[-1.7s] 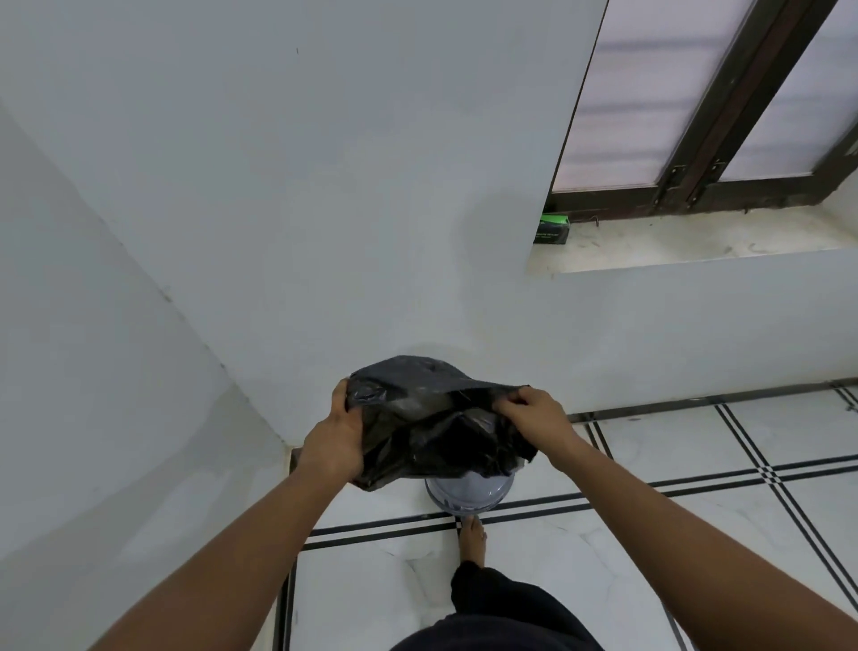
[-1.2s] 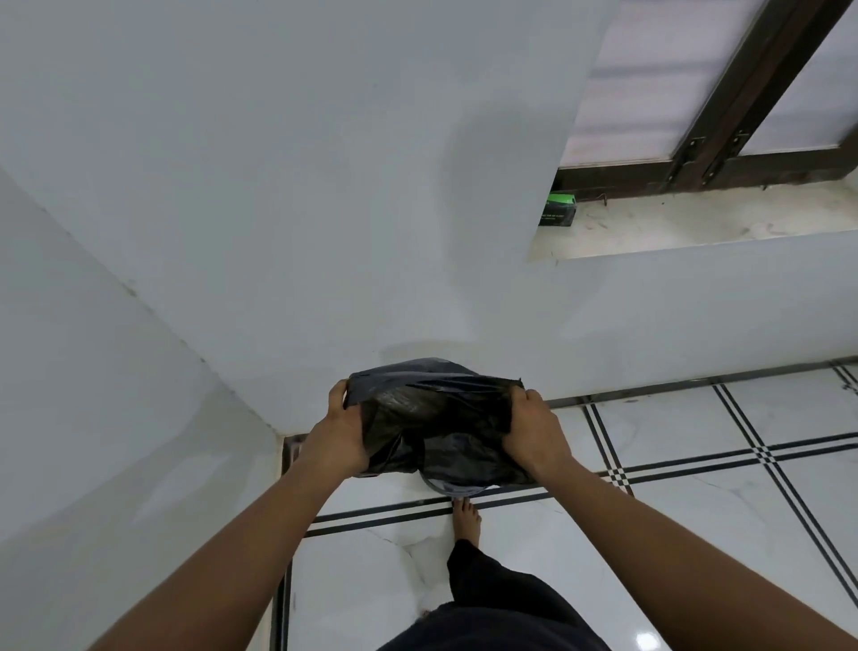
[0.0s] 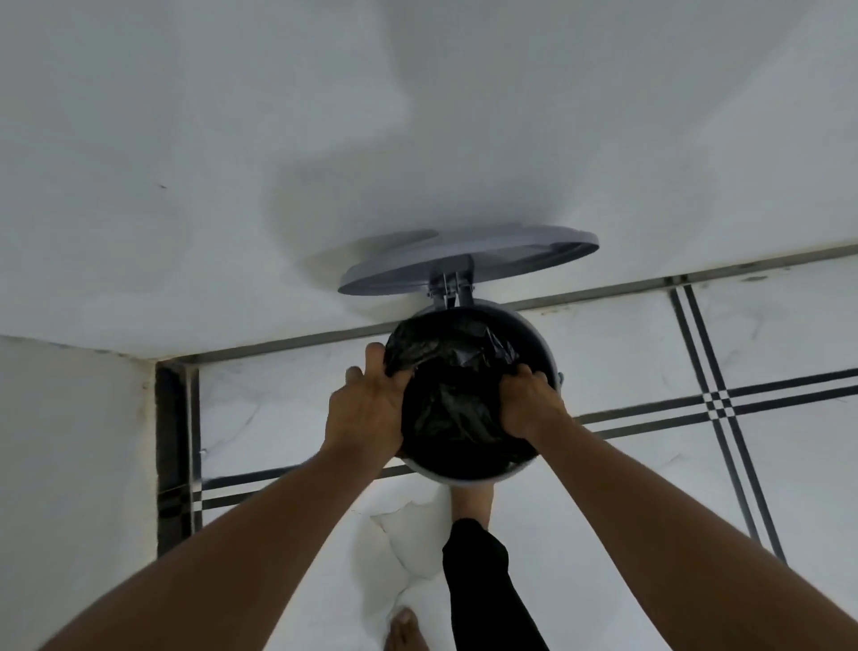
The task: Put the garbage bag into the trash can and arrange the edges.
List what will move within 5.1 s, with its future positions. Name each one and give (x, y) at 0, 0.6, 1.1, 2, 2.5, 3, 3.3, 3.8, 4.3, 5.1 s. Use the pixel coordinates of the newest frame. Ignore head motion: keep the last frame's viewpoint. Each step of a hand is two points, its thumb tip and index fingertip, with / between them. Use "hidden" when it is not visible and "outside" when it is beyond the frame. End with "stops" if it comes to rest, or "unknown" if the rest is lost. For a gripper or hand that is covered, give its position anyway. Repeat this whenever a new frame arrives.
black garbage bag: (456, 383) (468, 352) (459, 347) (462, 360) (461, 368) (463, 384) stops
left hand: (396, 417)/(404, 362) (379, 339)/(392, 297) (405, 305)/(396, 328) (361, 414)/(368, 374) (362, 417)/(370, 420) (395, 467)/(376, 411) (387, 470)/(388, 466) (372, 457)/(375, 449) (370, 418)/(366, 417) (372, 419)/(387, 419)
right hand: (506, 404)/(504, 384) (558, 327)/(545, 307) (533, 316)/(521, 327) (571, 395)/(561, 380) (562, 406)/(556, 395) (547, 454)/(543, 434) (541, 461)/(539, 437) (534, 457)/(531, 443) (561, 392)/(551, 383) (552, 391)/(549, 393)

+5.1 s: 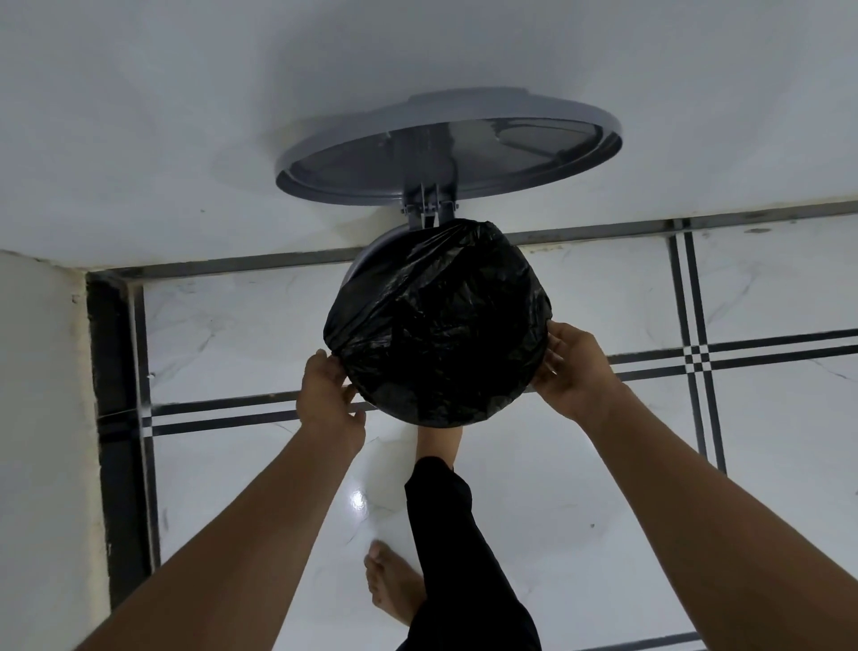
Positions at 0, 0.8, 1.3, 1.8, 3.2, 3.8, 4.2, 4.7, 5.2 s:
black garbage bag: (440, 325) (438, 321) (421, 327) (439, 321) (439, 321) (440, 322) (434, 322) (441, 321) (451, 307)
left hand: (333, 351)/(351, 351) (369, 304)/(329, 283) (342, 240)/(346, 234) (347, 269)/(366, 265) (327, 348)/(357, 348) (312, 316)/(296, 331) (363, 236)/(372, 232) (352, 259)/(365, 258) (356, 262)/(371, 286)
right hand: (537, 332)/(534, 333) (524, 288)/(519, 275) (463, 258)/(448, 227) (468, 219)/(462, 222) (548, 322)/(526, 339) (559, 312)/(554, 321) (480, 240)/(474, 218) (491, 224)/(480, 235) (432, 329)/(433, 331)

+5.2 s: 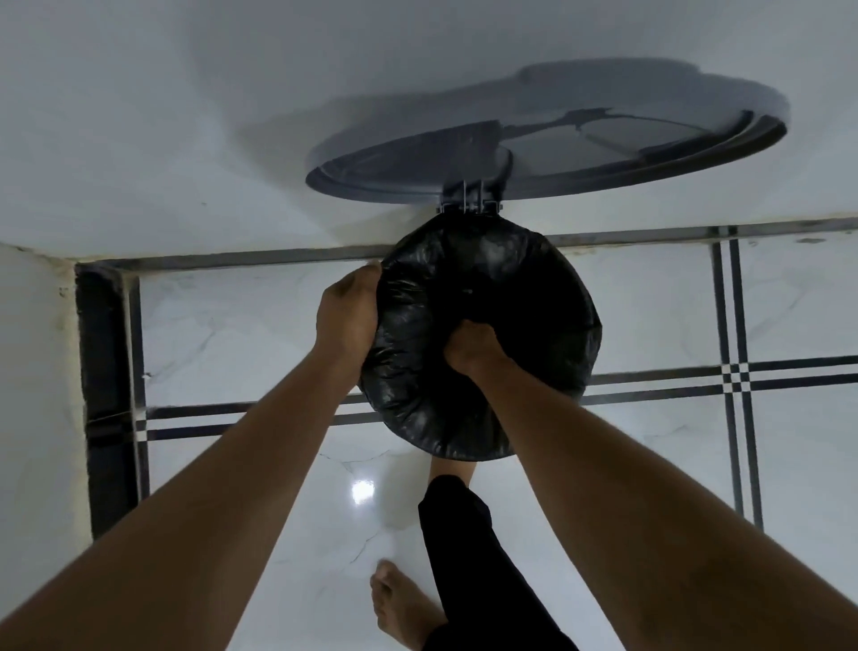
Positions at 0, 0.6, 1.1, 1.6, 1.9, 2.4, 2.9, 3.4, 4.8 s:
black garbage bag: (480, 319) (487, 320) (485, 319) (483, 324) (474, 336) stops
left hand: (379, 269)/(395, 297) (372, 265)/(390, 276) (378, 259)/(388, 266) (363, 258)/(386, 278) (350, 322)/(331, 319) (395, 425)/(389, 405) (383, 423)/(382, 415) (358, 369)/(370, 376) (353, 369)/(375, 368)
right hand: (457, 341)/(455, 342) (446, 338)/(450, 329) (452, 342)/(456, 344) (437, 335)/(439, 333) (535, 372)/(530, 345) (590, 390)/(586, 378) (589, 377)/(578, 372) (597, 365)/(589, 354) (566, 370)/(565, 376)

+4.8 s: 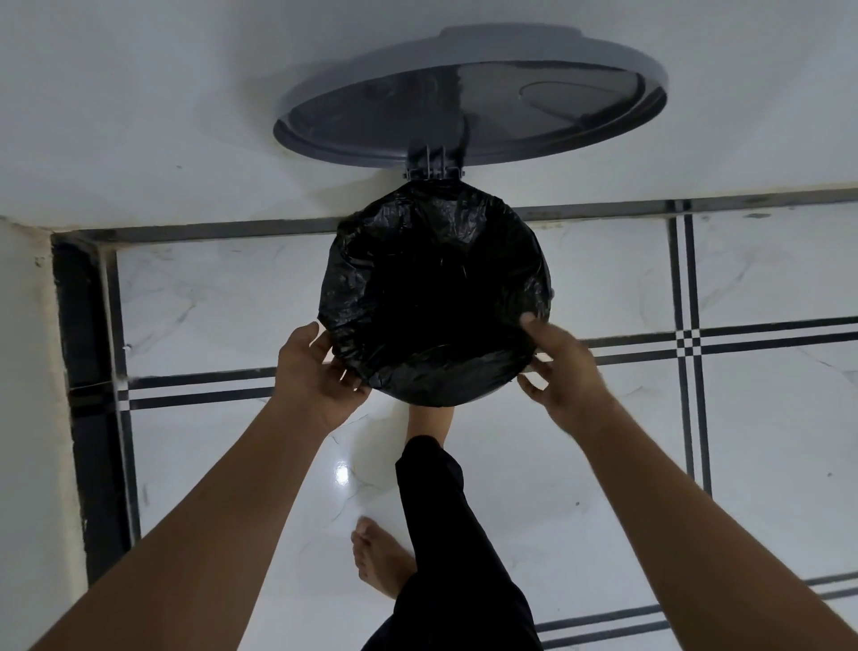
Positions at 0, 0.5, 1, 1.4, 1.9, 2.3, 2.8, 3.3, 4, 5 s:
left hand: (328, 325)/(348, 324) (342, 344)/(348, 342) (359, 376)/(359, 357) (407, 404)/(384, 374) (349, 365)/(354, 374) (347, 352)/(352, 350) (335, 353)/(313, 323) (328, 329)/(336, 340) (315, 317)/(345, 326) (350, 206)/(357, 237)
right hand: (521, 322)/(522, 329) (515, 385)/(517, 374) (511, 380)/(506, 365) (512, 383)/(508, 365) (529, 358)/(518, 357) (530, 350)/(529, 332) (549, 315)/(544, 306) (542, 301)/(533, 306) (554, 306)/(527, 321) (497, 195)/(503, 225)

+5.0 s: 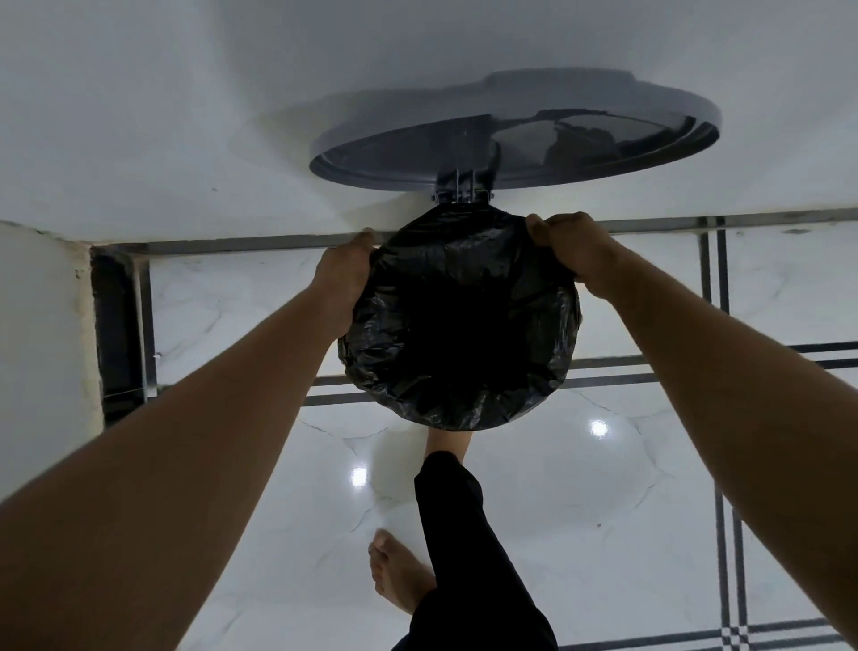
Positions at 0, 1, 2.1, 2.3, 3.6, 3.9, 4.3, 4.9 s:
left hand: (379, 229)/(384, 258) (347, 355)/(375, 352) (429, 432)/(419, 421) (432, 435)/(425, 425) (380, 401)/(385, 390) (383, 383)/(388, 378) (373, 375)/(380, 375) (354, 353)/(382, 357)
right hand: (526, 218)/(530, 247) (440, 326)/(451, 324) (510, 430)/(507, 425) (511, 405)/(501, 411) (531, 395)/(517, 387) (533, 388)/(515, 387) (538, 392)/(507, 388) (543, 394)/(508, 391)

